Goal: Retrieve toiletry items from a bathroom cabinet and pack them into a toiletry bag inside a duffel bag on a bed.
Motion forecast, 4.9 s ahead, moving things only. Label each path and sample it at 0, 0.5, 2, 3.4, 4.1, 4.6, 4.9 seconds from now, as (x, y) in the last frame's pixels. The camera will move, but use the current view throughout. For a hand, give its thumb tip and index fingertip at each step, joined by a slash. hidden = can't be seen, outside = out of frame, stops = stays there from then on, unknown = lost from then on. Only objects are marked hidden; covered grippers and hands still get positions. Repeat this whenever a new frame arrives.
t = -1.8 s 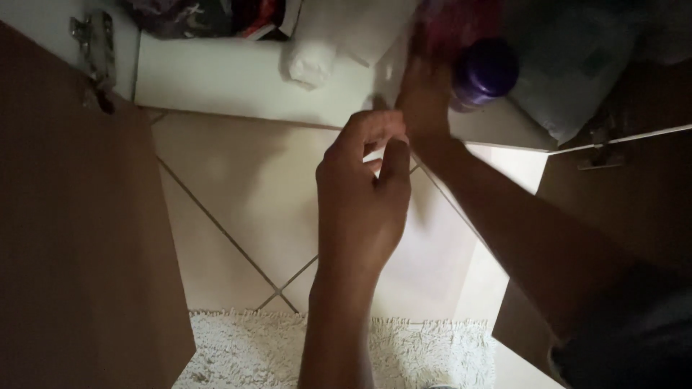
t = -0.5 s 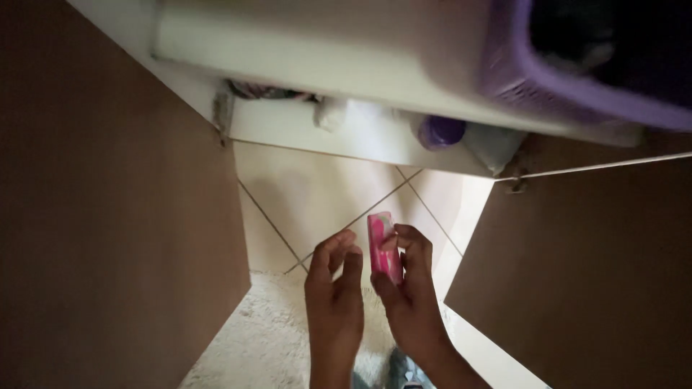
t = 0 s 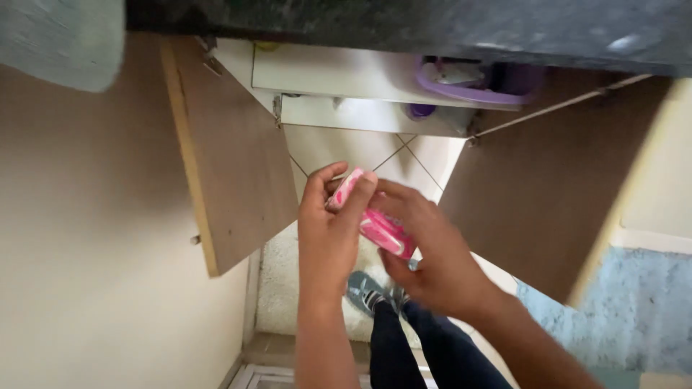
pink wrapped soap bar: (373, 219) outside hidden hidden hidden hidden hidden
left hand: (366, 178)/(350, 165) outside unknown
right hand: (386, 256)/(368, 207) outside unknown

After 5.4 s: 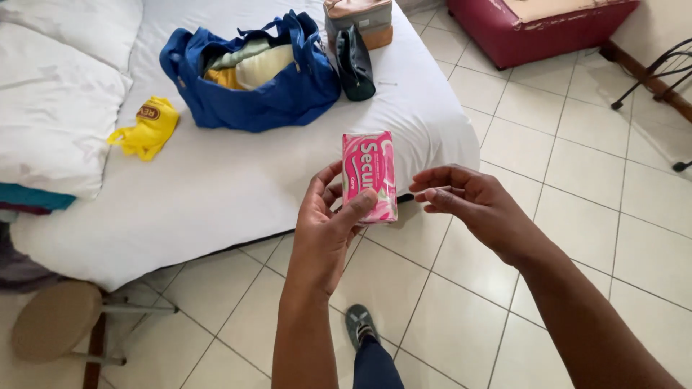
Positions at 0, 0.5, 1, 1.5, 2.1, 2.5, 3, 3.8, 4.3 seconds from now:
pink wrapped soap bar: (369, 177) (339, 25) (339, 4) (351, 22) (380, 40) (382, 42) (394, 78) hidden hidden
black toiletry bag with green zipper: (354, 63) (354, 63) (353, 66) (360, 81) (381, 93) (385, 99) (381, 96) (381, 89) (378, 76)
left hand: (369, 193)/(346, 161) (337, 23)/(330, 24) outside/(332, 10) (354, 18)/(343, 27) (385, 38)/(370, 42) (388, 45)/(370, 36) (400, 77)/(391, 83) (397, 48)/(399, 51) (377, 11)/(378, 11)
right hand: (429, 189)/(415, 180) (390, 41)/(384, 46) (348, 37)/(357, 48) (370, 45)/(374, 50) (389, 58)/(396, 51) (411, 60)/(408, 56) (409, 58)/(403, 48) (402, 50)/(402, 38) (381, 23)/(385, 7)

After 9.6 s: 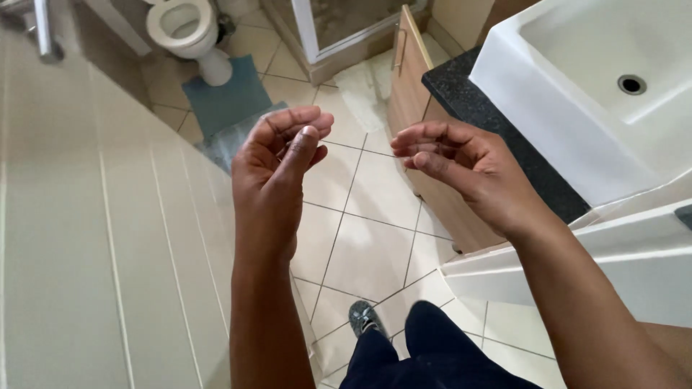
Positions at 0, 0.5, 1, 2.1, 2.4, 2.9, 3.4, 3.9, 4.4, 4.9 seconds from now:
purple plastic basket: hidden hidden hidden (479, 111) (479, 111) (479, 111) (479, 111) (479, 111) (480, 107) (482, 88)
left hand: (309, 127)/(316, 111) outside outside outside outside outside (500, 3)/(498, 11) (507, 36)/(507, 41) (495, 43)/(495, 48) (478, 55)/(488, 62)
right hand: (420, 157)/(407, 139) outside outside outside outside outside (478, 21)/(480, 27) (479, 100)/(477, 96) (470, 103)/(471, 110) (464, 71)/(467, 76)

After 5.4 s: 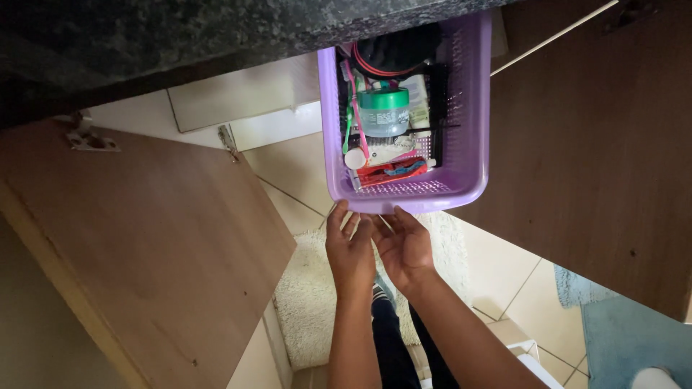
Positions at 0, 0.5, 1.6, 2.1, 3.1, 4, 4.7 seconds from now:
clear jar with green lid: (384, 112) (384, 112) (384, 112) (383, 98) (415, 84) stops
left hand: (366, 221)/(347, 202) (367, 211)/(339, 195) (420, 169)/(423, 137) (436, 129)/(434, 98) (436, 135)/(432, 134) (420, 140)/(423, 138) (437, 69)/(426, 61)
right hand: (398, 209)/(385, 204) (396, 203)/(382, 203) (465, 128)/(457, 130) (465, 128)/(455, 127) (468, 132)/(459, 130) stops

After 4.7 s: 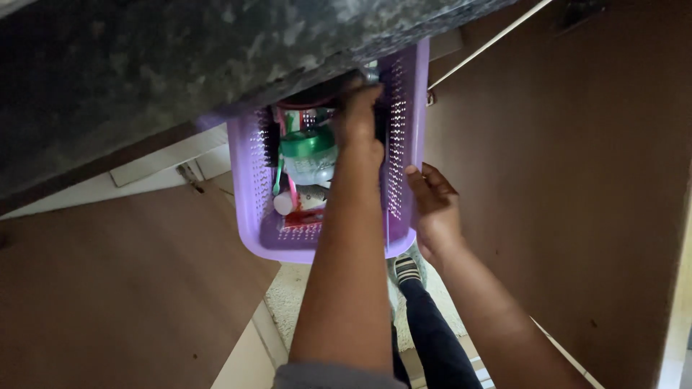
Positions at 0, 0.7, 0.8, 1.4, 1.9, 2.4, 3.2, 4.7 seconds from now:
purple plastic basket: (329, 155) (326, 160) (323, 161) (334, 154) (334, 151) (331, 149) (326, 148) (377, 82)
black afro comb: hidden (271, 129) (266, 140) (313, 182) (376, 163) (383, 132) (383, 132) hidden
small toothpaste tube: (329, 147) (329, 147) (329, 147) (329, 147) (329, 147) (329, 147) (324, 122) (379, 133)
clear jar with green lid: (308, 155) (308, 155) (308, 155) (308, 155) (308, 155) (308, 155) (293, 113) hidden
left hand: (378, 89)/(368, 79) (296, 142)/(290, 134) (297, 161)/(293, 156) (337, 216)/(326, 200) (396, 207)/(385, 210) (364, 165)/(357, 134) (349, 163)/(338, 138) (381, 125)/(386, 120)
right hand: (411, 170)/(405, 166) (410, 170)/(404, 166) (410, 169)/(403, 165) (417, 163)/(411, 162) (416, 161)/(413, 160) (413, 159)/(410, 157) (411, 157)/(406, 156) (413, 160)/(404, 136)

